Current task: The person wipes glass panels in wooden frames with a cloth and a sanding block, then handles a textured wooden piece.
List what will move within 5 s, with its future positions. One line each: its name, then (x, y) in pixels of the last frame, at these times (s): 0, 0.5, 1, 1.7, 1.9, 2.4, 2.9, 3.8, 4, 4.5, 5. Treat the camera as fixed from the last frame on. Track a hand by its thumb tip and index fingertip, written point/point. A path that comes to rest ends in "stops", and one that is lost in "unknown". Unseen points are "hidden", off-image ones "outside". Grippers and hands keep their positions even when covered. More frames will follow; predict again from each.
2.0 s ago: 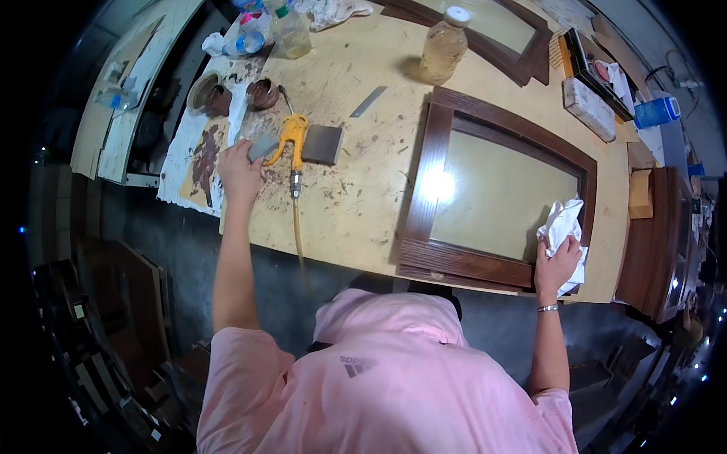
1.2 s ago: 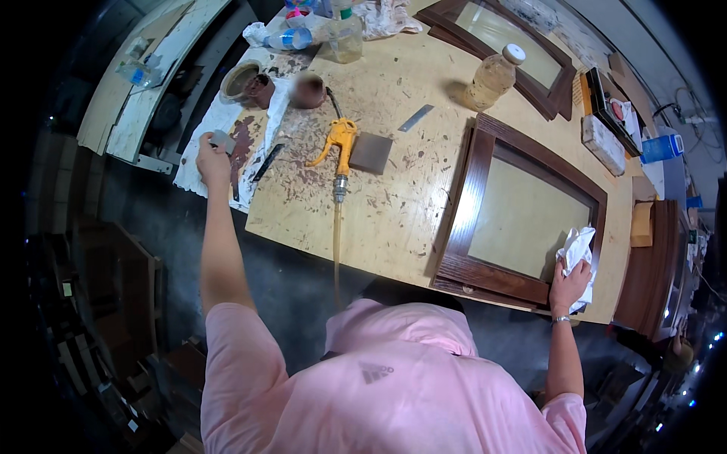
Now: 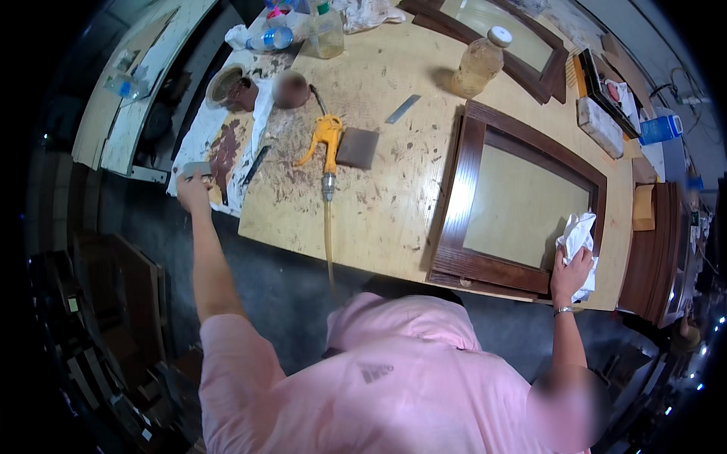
grey sanding block: (197, 170) (376, 140) (445, 92) (419, 254) (414, 234) (446, 284) (509, 297) (594, 273) (602, 216) (585, 141) (422, 168)
white wiping cloth: (578, 241) (576, 241) (574, 246) (572, 243) (572, 240) (568, 234) (591, 259) (560, 355) (549, 354) (570, 363) (596, 178)
left hand: (195, 167)/(194, 173) (381, 152)/(374, 129) (447, 101)/(442, 87) (414, 263)/(419, 242) (416, 249)/(411, 223) (448, 290)/(445, 276) (506, 298)/(512, 290) (588, 278)/(594, 267) (597, 221)/(601, 211) (590, 145)/(582, 136) (424, 171)/(418, 162)
right hand: (562, 249)/(579, 247) (557, 249)/(573, 248) (552, 254)/(570, 250) (552, 252)/(570, 249) (551, 247)/(568, 244) (545, 248)/(562, 240) (592, 266)/(604, 265) (561, 356)/(561, 359) (547, 358)/(546, 363) (566, 362)/(568, 365) (594, 178)/(593, 177)

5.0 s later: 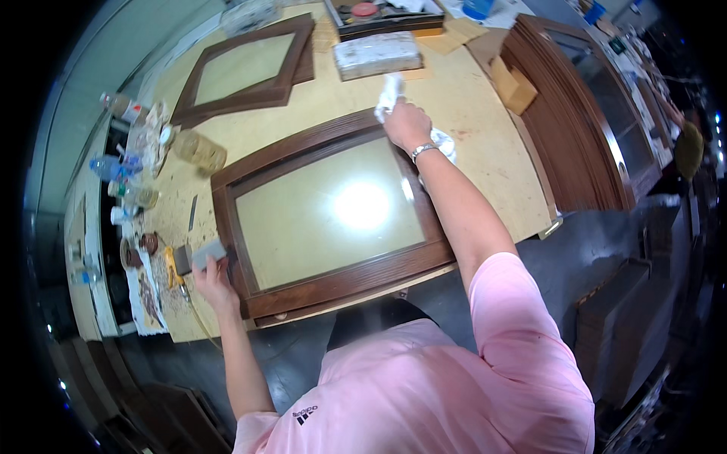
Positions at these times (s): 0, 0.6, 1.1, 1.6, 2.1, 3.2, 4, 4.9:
grey sanding block: (208, 254) (216, 240) (222, 232) (230, 247) (274, 283) (316, 286) (395, 223) (434, 193)
white wiping cloth: (400, 108) (475, 268) (314, 267) (361, 273) (284, 324) (247, 246) (277, 237) (359, 206)
wooden-framed glass door panel: (329, 212) (328, 218) (316, 219) (295, 234) (295, 234) (299, 229) (323, 223) (325, 208)
left hand: (208, 256)/(205, 252) (216, 243)/(215, 238) (220, 235)/(222, 232) (217, 256)/(229, 242) (271, 309)/(281, 287) (244, 227)/(241, 208) (267, 196)/(251, 172) (337, 182)/(349, 159)
right hand: (393, 112)/(397, 110) (474, 270)/(480, 256) (297, 315)/(275, 304) (354, 287)/(365, 277) (264, 296)/(266, 272) (314, 289)/(312, 268) (382, 230)/(394, 217) (426, 197)/(428, 181)

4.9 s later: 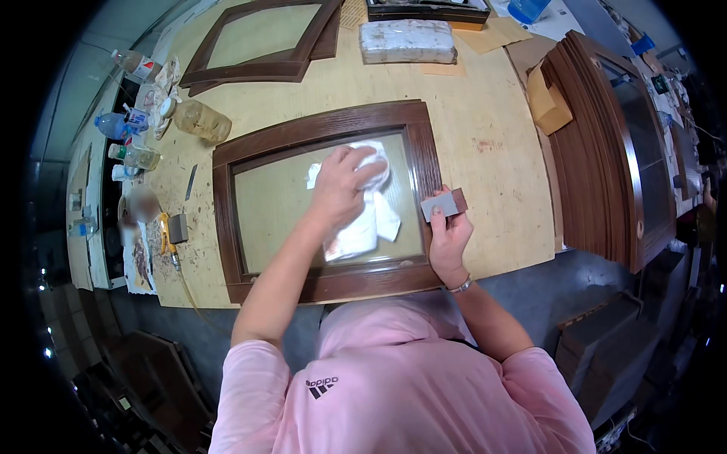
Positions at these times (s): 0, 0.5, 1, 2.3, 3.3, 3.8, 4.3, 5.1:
grey sanding block: (443, 205) (444, 210) (440, 208) (454, 196) (439, 201) (449, 194) (445, 193) (414, 205)
white wiping cloth: (361, 204) (349, 196) (289, 199) (307, 261) (240, 285) (249, 269) (340, 288) (267, 265)
wooden-framed glass door panel: (325, 202) (333, 196) (342, 200) (322, 210) (330, 200) (327, 204) (324, 210) (310, 213)
left hand: (343, 175)/(359, 153) (399, 205)/(420, 188) (277, 171)/(292, 149) (349, 300)/(370, 291) (270, 268)/(271, 254) (254, 238)/(248, 220) (390, 308)/(408, 304) (283, 269)/(270, 241)
right hand: (434, 208)/(440, 191) (436, 212)/(441, 194) (436, 211)/(439, 196) (446, 199)/(442, 192) (454, 187)/(454, 188) (446, 189)/(449, 192) (441, 190)/(445, 192) (414, 201)/(415, 186)

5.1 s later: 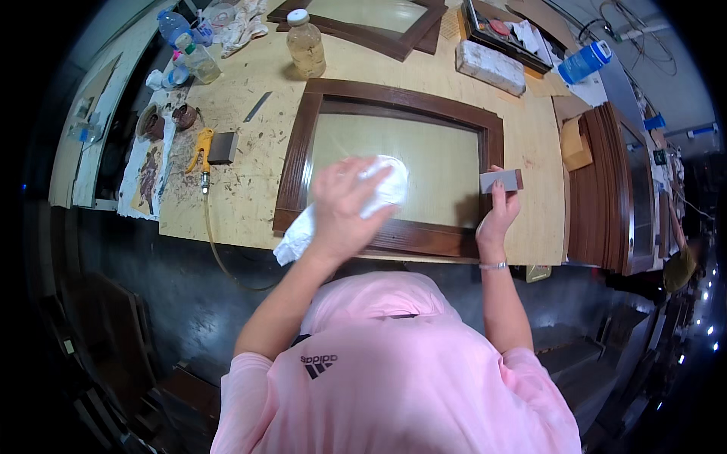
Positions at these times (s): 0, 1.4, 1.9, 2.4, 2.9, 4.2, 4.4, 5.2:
grey sanding block: (501, 180) hidden (176, 190) stops
white wiping cloth: (363, 195) (370, 207) (435, 223) (445, 217) (446, 216) (453, 212) stops
thin metal blade: (258, 107) (258, 107) (263, 102) (256, 106) (382, 104) (447, 119) (448, 120) (477, 127)
left hand: (377, 204)/(382, 171) (193, 170)/(188, 164) (253, 109)/(255, 105) (247, 115)/(248, 109) (360, 107)/(368, 104) (428, 118)/(438, 117) (430, 121)/(440, 119) (462, 126)/(470, 127)
right hand: (496, 180)/(493, 170) (385, 205)/(383, 201) (444, 222)/(441, 200) (422, 211)/(430, 206) stops

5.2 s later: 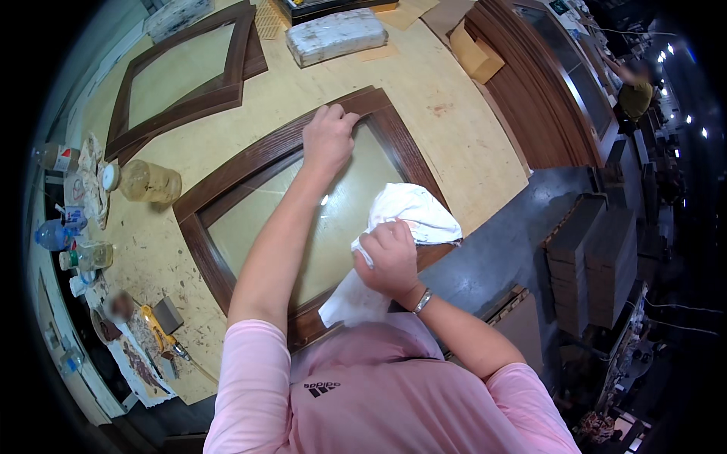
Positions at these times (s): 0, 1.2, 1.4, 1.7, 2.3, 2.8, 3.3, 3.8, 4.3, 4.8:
grey sanding block: (167, 368) (167, 368) (167, 368) (167, 368) (167, 368) (167, 368) (167, 368) (162, 364) (341, 128) (383, 102)
white wiping cloth: (398, 227) (386, 248) (384, 251) (390, 246) (464, 140) (423, 125) (431, 162) (426, 157) (452, 189) (451, 192)
thin metal blade: (363, 117) (162, 253) stops
yellow air blow gun with hose: (153, 326) (150, 324) (152, 317) (149, 334) (355, 240) (365, 282) (178, 306) (195, 311) stops
left hand: (347, 126)/(356, 120) (171, 328)/(157, 321) (175, 325)/(156, 319) (166, 324)/(150, 313) (367, 249)/(343, 227) (367, 288)/(340, 268) (198, 294)/(180, 296) (171, 340)/(160, 344) (335, 140)/(327, 116) (364, 113)/(366, 97)
right hand: (361, 252)/(365, 243) (374, 238)/(377, 231) (368, 237)/(374, 233) (368, 239)/(374, 237) (435, 142)/(433, 140) (398, 145)/(394, 134) (402, 156)/(413, 129) (407, 151)/(421, 130) (395, 159)/(409, 140) (389, 163)/(405, 144)

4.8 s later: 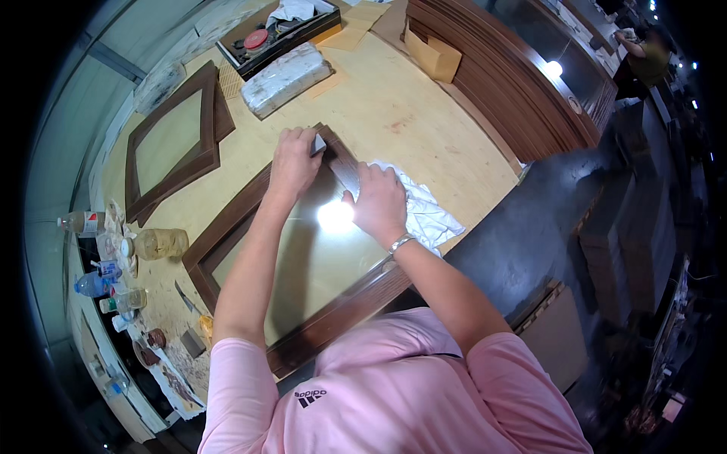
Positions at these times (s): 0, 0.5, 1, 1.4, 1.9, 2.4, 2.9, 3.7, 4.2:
grey sanding block: (317, 144) (313, 144) (316, 143) (316, 118) (201, 308) stops
white wiping cloth: (420, 211) (420, 214) (421, 213) (418, 213) (417, 206) (382, 145) (381, 148) (368, 146) (382, 141)
left hand: (315, 153)/(313, 138) (308, 154)/(309, 139) (310, 150)/(316, 135) (316, 129)/(311, 113) (201, 307)/(193, 302) (209, 308)/(201, 304) (208, 306)/(205, 304) stops
right hand: (350, 195)/(363, 172) (347, 195)/(360, 173) (347, 194)/(360, 170) (347, 195)/(359, 172) (359, 160)/(357, 144) (336, 137)/(332, 135) (326, 146)/(333, 126) (324, 139)/(326, 129) (337, 137)/(339, 130)

